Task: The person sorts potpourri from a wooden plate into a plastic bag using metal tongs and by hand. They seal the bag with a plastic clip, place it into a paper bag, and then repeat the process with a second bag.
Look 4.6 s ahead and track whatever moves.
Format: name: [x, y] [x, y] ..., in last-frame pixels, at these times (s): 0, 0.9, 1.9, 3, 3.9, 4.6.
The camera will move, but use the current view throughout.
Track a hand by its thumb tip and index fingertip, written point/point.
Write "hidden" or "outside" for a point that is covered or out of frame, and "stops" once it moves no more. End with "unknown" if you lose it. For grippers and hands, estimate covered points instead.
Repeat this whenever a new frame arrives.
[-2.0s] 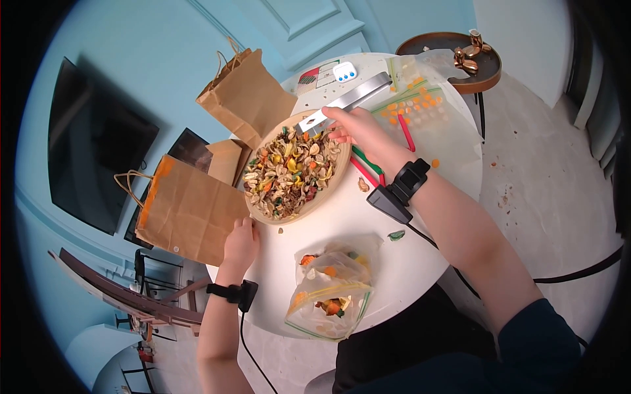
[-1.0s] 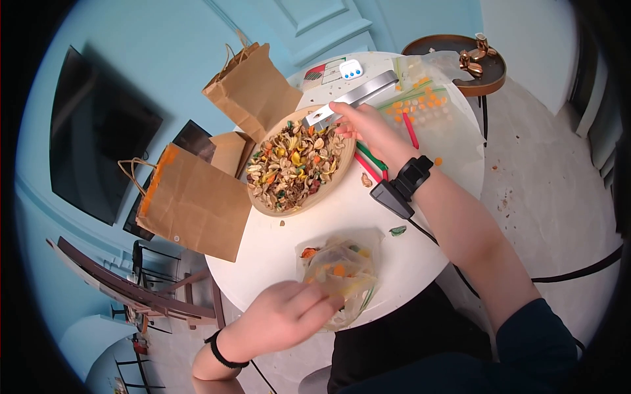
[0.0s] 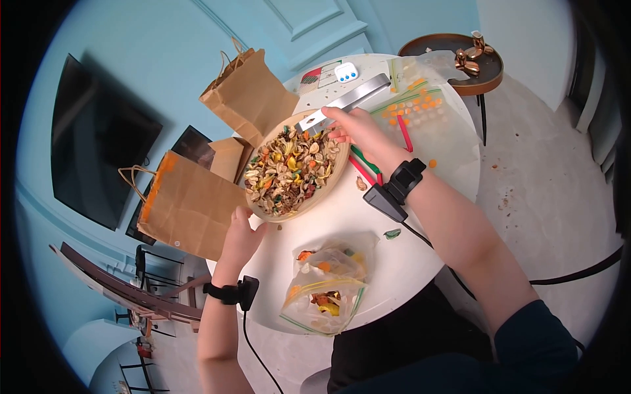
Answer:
left hand: [266, 226]/[252, 214] [266, 221]/[255, 217] [266, 243]/[263, 239] [308, 287]/[310, 272] [286, 289]/[293, 275] [287, 316]/[293, 291]

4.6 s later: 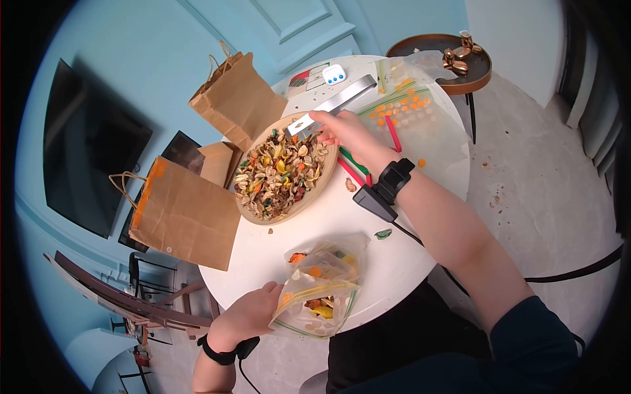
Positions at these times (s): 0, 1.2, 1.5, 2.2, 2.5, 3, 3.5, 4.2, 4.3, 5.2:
metal tongs: [333, 102] [333, 104] [332, 104] [332, 104] [332, 104] [334, 103] [353, 94] [347, 99] [346, 99] [341, 104]
tan dried potpourri petal: [350, 184] [350, 184] [350, 184] [350, 184] [350, 184] [350, 184] [350, 184] hidden hidden [287, 273]
left hand: [281, 319]/[286, 294] [312, 357]/[314, 349] [298, 311]/[302, 297] [319, 270]/[323, 265] [349, 264]/[348, 251] [349, 220]/[351, 201] [349, 202]/[360, 173] [349, 200]/[353, 182] [347, 202]/[349, 189] [284, 280]/[290, 274]
right hand: [312, 112]/[316, 124] [311, 113]/[314, 125] [312, 112]/[315, 124] [311, 112]/[312, 122] [311, 112]/[311, 123] [314, 111]/[315, 122] [339, 85]/[331, 98] [333, 90]/[325, 104] [333, 90]/[326, 103] [327, 99]/[325, 110]

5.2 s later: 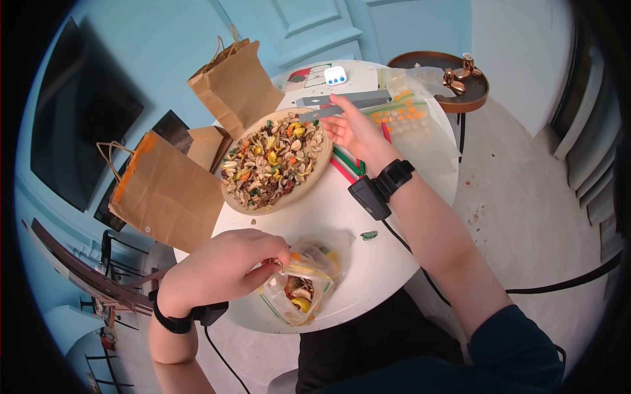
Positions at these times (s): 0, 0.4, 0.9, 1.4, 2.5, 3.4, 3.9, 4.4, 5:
metal tongs: [344, 103] [342, 102] [342, 103] [341, 104] [325, 107] [331, 107] [320, 124] [320, 129] [319, 120]
clear zip bag with yellow-green seal: [301, 285] [301, 285] [301, 285] [301, 285] [281, 263] [280, 258] stops
tan dried potpourri petal: [277, 263] [275, 282] hidden hidden hidden hidden hidden hidden hidden
left hand: [273, 270]/[281, 264] [270, 290]/[277, 285] [274, 281]/[281, 276] [266, 268]/[267, 249] [268, 225]/[264, 222] [264, 218]/[260, 218] stops
right hand: [332, 97]/[326, 107] [328, 97]/[325, 108] [329, 96]/[325, 107] [329, 97]/[325, 107] [316, 103]/[314, 113] [307, 126]/[313, 109] [303, 139]/[299, 126] [301, 142]/[297, 126] [301, 131]/[297, 121]

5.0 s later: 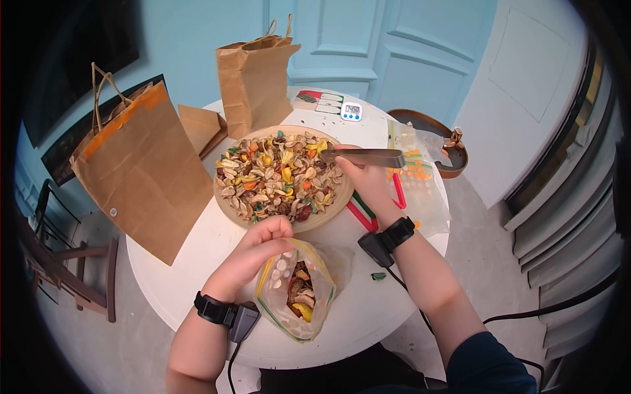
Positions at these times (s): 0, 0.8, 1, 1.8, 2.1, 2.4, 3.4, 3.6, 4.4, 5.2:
metal tongs: [362, 157] [373, 160] [358, 160] [360, 156] [354, 189] [355, 173] [356, 160] [356, 171] [348, 169] [364, 172]
clear zip bag with yellow-green seal: [298, 289] [293, 275] stops
yellow dried potpourri petal: [321, 147] [300, 265] stops
left hand: [293, 245]/[287, 243] [284, 230]/[276, 231] stops
right hand: [339, 161]/[337, 149] [343, 180]/[335, 154] [333, 174]/[334, 153] [336, 169]/[332, 158] [333, 212]/[316, 195] [331, 208]/[314, 182] [334, 176]/[325, 167] [332, 190]/[321, 176] [329, 193]/[327, 174] [337, 193]/[325, 178]

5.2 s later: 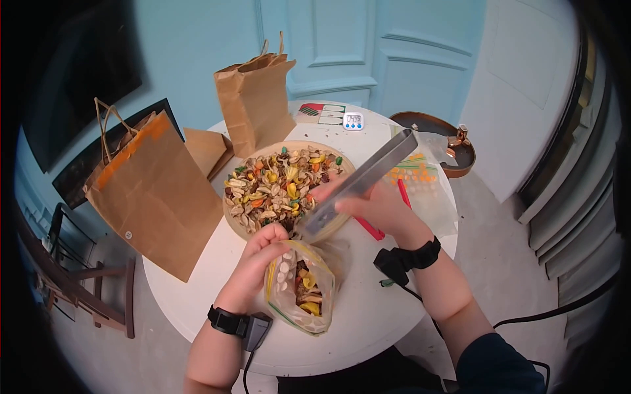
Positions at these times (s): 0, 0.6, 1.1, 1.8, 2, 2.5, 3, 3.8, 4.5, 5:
metal tongs: [359, 184] [355, 178] [345, 179] [356, 180] [354, 172] [341, 182] [341, 180] [351, 172] [343, 181] [344, 176]
right hand: [334, 207]/[322, 194] [338, 204]/[337, 188] [330, 202]/[325, 194] [334, 216]/[321, 199] [332, 190]/[331, 178] [322, 204]/[322, 192] [324, 201]/[320, 192] [331, 194]/[332, 184] [325, 204]/[324, 194] [327, 200]/[323, 194]

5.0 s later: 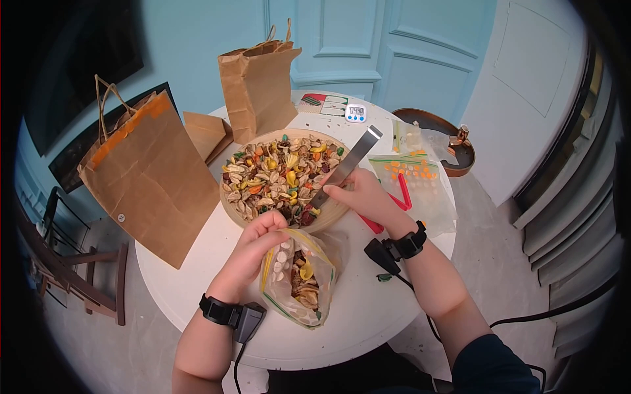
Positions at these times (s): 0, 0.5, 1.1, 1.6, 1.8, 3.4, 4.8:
right hand: [328, 190]/[323, 184] [325, 191]/[322, 182] [323, 192]/[322, 182] [320, 197]/[319, 185] [318, 199]/[317, 187] [326, 184]/[321, 174] [325, 196]/[321, 184]

